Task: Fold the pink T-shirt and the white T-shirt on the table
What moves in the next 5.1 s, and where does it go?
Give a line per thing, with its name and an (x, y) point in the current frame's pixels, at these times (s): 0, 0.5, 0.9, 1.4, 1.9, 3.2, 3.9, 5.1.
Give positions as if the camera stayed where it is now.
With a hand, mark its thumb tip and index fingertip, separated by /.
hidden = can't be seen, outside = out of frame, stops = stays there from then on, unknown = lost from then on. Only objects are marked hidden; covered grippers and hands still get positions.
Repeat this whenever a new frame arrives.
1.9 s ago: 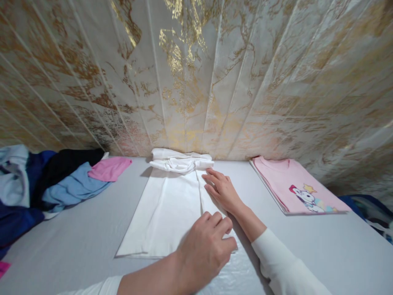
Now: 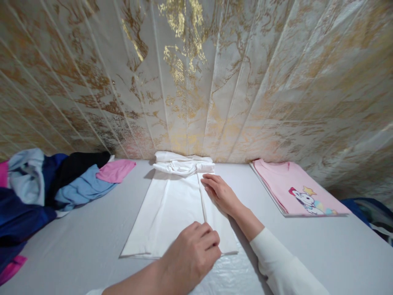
white T-shirt: (181, 206) (181, 204) (180, 213) (178, 221) (174, 248) (167, 269) (168, 260) (171, 263)
left hand: (218, 251)/(214, 258) (167, 223)/(176, 202) (154, 248)/(163, 220) (143, 272)/(152, 236) outside outside outside outside
right hand: (206, 186)/(201, 181) (201, 216)/(198, 198) (200, 238)/(200, 212) (198, 256)/(202, 222) outside/(205, 263) outside (136, 224)/(143, 198) outside

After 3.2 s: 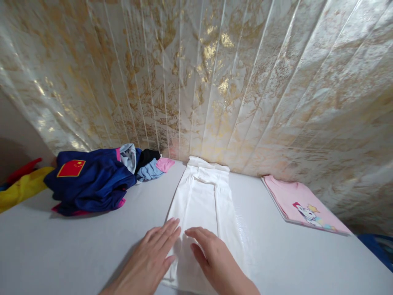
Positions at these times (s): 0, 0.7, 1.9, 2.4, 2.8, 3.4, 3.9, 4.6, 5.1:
left hand: (171, 253)/(183, 234) (155, 285)/(174, 261) (204, 277)/(215, 273) (205, 278)/(217, 279) (226, 283)/(219, 283) (224, 291)/(218, 285) (219, 210)/(227, 202) (221, 189)/(225, 182) (222, 194)/(227, 187)
right hand: (197, 245)/(184, 235) (178, 198)/(181, 184) (225, 245)/(220, 254) (231, 246)/(215, 240) (244, 232)/(237, 227) (239, 230)/(229, 217) (231, 202)/(224, 192) (225, 225)/(224, 202) (231, 269)/(223, 242)

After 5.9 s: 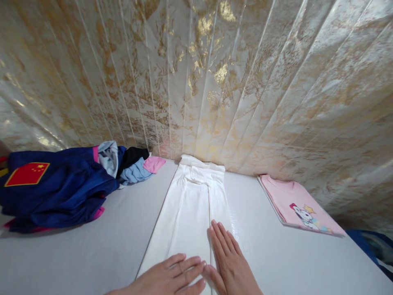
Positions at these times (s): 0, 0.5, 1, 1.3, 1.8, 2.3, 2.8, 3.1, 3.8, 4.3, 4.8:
white T-shirt: (195, 220) (195, 223) (194, 237) (195, 222) (197, 203) stops
left hand: outside/(211, 286) (165, 280)/(185, 249) (171, 293)/(190, 260) (179, 234)/(181, 208) (181, 168)/(186, 165) (188, 165)/(185, 165) (185, 165)/(183, 163) (191, 162)/(189, 163) (201, 174)/(199, 175) (200, 173)/(199, 173) (185, 165)/(185, 166)

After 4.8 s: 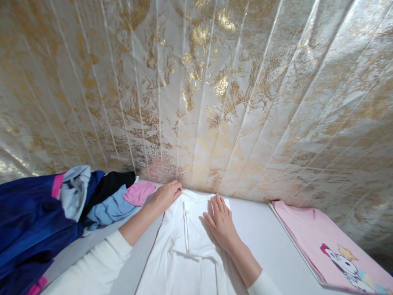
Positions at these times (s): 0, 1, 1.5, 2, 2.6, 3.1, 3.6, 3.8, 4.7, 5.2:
left hand: (180, 192)/(181, 193) (186, 189)/(181, 194) (186, 189)/(181, 194) (179, 189)/(181, 190) (165, 256)/(180, 234) (171, 255)/(181, 256) (176, 255)/(182, 257) (178, 258)/(185, 260) (192, 257)/(197, 261) (211, 261)/(212, 267)
right hand: (204, 215)/(209, 200) (154, 290)/(151, 249) outside (168, 273)/(163, 258) (191, 251)/(184, 250) (204, 260)/(195, 248) (201, 254)/(195, 249) (208, 233)/(206, 235) (206, 225)/(206, 208) (206, 224)/(208, 206)

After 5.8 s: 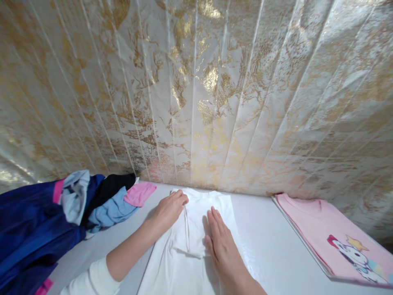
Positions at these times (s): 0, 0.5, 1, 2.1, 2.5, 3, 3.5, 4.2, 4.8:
left hand: (179, 206)/(187, 206) (187, 204)/(191, 208) (186, 202)/(189, 206) (194, 260)/(203, 232) (196, 277)/(205, 242) (206, 251)/(211, 253) (202, 258)/(206, 254) (165, 233)/(171, 240) (174, 247)/(173, 250)
right hand: (209, 237)/(210, 214) (200, 242)/(204, 217) (197, 246)/(205, 217) (200, 247)/(203, 219) (219, 230)/(209, 214) (216, 241)/(206, 220) (212, 235)/(211, 214) (190, 250)/(181, 247) (195, 245)/(188, 246)

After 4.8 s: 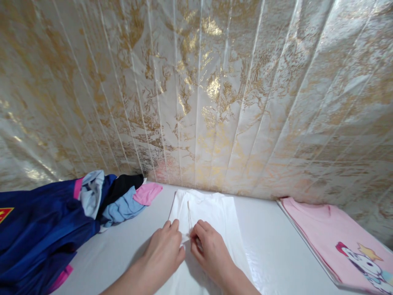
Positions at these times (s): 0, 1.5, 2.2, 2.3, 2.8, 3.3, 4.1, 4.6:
white T-shirt: (201, 249) (204, 248) (203, 249) (203, 248) (202, 247) (202, 246) (203, 256) (201, 259)
left hand: (179, 244)/(178, 247) (157, 272)/(180, 254) (161, 271)/(180, 250) (161, 271)/(180, 249) (165, 249)/(179, 240) (189, 207)/(190, 195) (211, 263)/(217, 256) (215, 250)/(216, 251)
right hand: (198, 244)/(192, 244) (191, 246)/(184, 250) (184, 258)/(177, 234) (178, 268)/(176, 233) (171, 283)/(176, 233) (172, 285)/(172, 239) (230, 253)/(223, 239) (231, 261)/(221, 246)

